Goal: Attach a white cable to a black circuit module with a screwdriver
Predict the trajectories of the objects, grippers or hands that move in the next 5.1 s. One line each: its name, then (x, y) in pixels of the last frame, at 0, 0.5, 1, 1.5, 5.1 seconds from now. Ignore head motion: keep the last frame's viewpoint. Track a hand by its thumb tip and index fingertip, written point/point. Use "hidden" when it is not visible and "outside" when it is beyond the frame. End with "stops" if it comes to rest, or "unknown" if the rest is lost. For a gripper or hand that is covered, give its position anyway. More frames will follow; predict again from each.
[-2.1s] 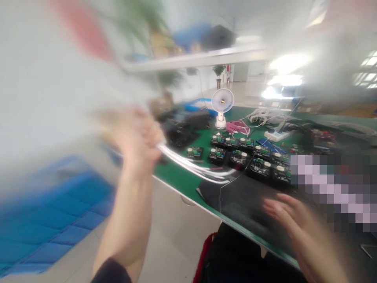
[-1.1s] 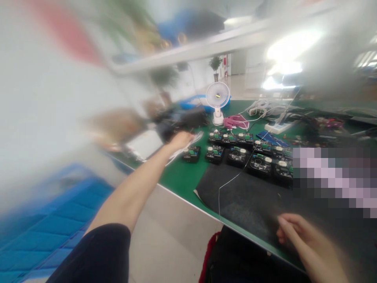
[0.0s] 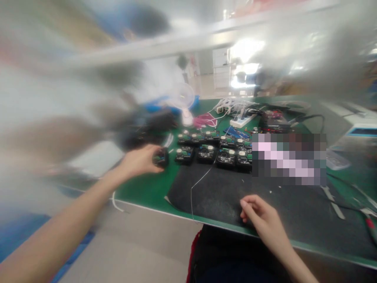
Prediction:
black circuit module: hidden (252, 204) (259, 201) stops
white cable with colored leads: hidden (191, 241) (214, 238) (251, 223) outside
right hand: (244, 202)/(241, 206) (255, 225)/(261, 187) (279, 219)/(280, 194) (270, 258)/(264, 238) outside

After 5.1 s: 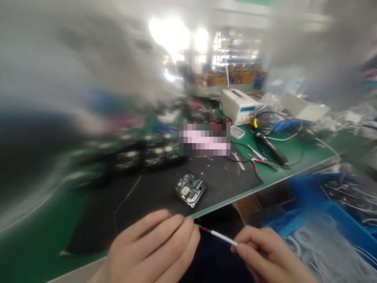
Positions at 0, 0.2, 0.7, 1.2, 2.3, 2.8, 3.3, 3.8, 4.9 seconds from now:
black circuit module: (190, 189) (190, 189) (187, 183) (176, 209) (176, 214) (182, 193) (189, 198) (189, 204) (190, 202)
white cable with colored leads: (225, 239) (241, 212) (261, 209) hidden (221, 218) (219, 198) (227, 241) (228, 245) (224, 238)
right hand: (234, 246)/(236, 259) (245, 221)/(242, 223) (264, 220)/(262, 214) unknown

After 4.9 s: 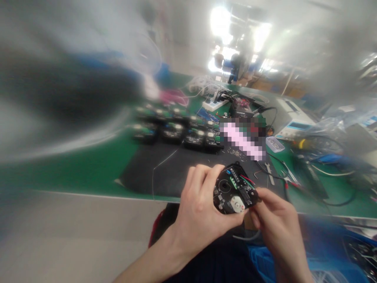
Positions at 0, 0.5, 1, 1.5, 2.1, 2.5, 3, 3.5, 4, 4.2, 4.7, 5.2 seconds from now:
black circuit module: (234, 189) (227, 188) (214, 178) (216, 177) (216, 176) (216, 177) (213, 177) (213, 178) (213, 182) stops
white cable with colored leads: (254, 237) (254, 235) (229, 181) (229, 179) (229, 179) (240, 195) (237, 197) (234, 198) (232, 202) (232, 203) stops
small flat metal wrench: (270, 173) (270, 173) (270, 173) (270, 173) (270, 173) (270, 173) (280, 177) (253, 188) (245, 189) (244, 189) (245, 187) (239, 181)
left hand: (236, 202)/(226, 170) (233, 200)/(219, 169) (223, 190)/(206, 166) (206, 176)/(210, 172) (210, 177)/(208, 168) (222, 188)/(216, 163) (223, 192)/(209, 172) (222, 192)/(208, 174) (217, 196)/(209, 180) (217, 198)/(210, 182) stops
right hand: (251, 198)/(246, 198) (247, 194)/(242, 192) (230, 183)/(226, 181) (231, 182)/(226, 180) (230, 183)/(226, 180) (259, 175)/(258, 174) (280, 180)/(283, 181) (251, 190)/(252, 186) (248, 190)/(246, 188) (243, 193)/(241, 188) (245, 187)/(244, 185) (244, 177)/(243, 179)

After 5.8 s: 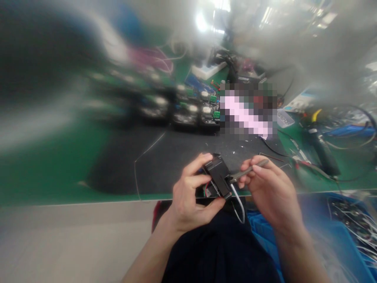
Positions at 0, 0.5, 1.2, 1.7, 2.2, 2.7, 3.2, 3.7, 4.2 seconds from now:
small flat metal wrench: (250, 170) (252, 171) (254, 170) (248, 167) (252, 169) (257, 190) (260, 188) (259, 186) (250, 170)
right hand: (256, 168)/(254, 166) (255, 173)/(253, 170) (258, 168)/(257, 166) (255, 167)/(251, 164) (254, 170)/(251, 167) (247, 189)/(252, 182) (249, 192)/(252, 184) (250, 192)/(250, 183) (252, 169)/(246, 166)

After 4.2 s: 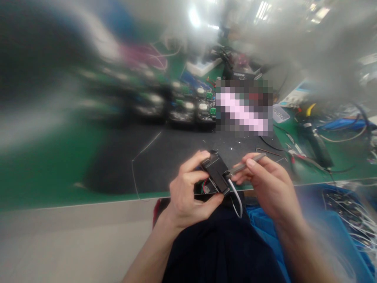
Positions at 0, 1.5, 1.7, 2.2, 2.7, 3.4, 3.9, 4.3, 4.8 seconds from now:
small flat metal wrench: (247, 164) (254, 180) (254, 177) (260, 168) (257, 181) (248, 165) (255, 180) (255, 178) (248, 163)
left hand: (219, 190)/(210, 175) (218, 189)/(209, 174) (217, 189)/(209, 174) (217, 190)/(207, 172) stops
right hand: (249, 164)/(243, 161) (246, 186)/(247, 177) (247, 180)/(248, 171) (256, 172)/(254, 166) (244, 187)/(247, 178) (249, 165)/(245, 163) (246, 185)/(248, 175) (245, 184)/(247, 176) (248, 160)/(243, 161)

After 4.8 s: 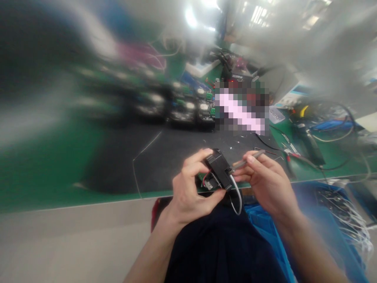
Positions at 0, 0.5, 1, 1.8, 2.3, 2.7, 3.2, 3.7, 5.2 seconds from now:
black circuit module: (218, 171) (215, 170) (216, 170) (213, 169) (215, 169) (213, 169) stops
small flat metal wrench: (248, 160) (254, 179) (256, 172) (253, 174) (249, 160) (249, 161) (251, 178) (249, 162) (249, 175)
left hand: (220, 186)/(209, 170) (219, 187)/(205, 170) (221, 186)/(206, 170) (217, 186)/(202, 169) (219, 186)/(205, 170) (218, 185)/(201, 168) stops
right hand: (249, 158)/(243, 159) (243, 183)/(245, 174) (247, 179)/(248, 171) (244, 179)/(245, 171) (248, 160)/(245, 159) (249, 162)/(245, 160) (242, 182)/(242, 175) (247, 165)/(245, 162) (240, 180)/(240, 173)

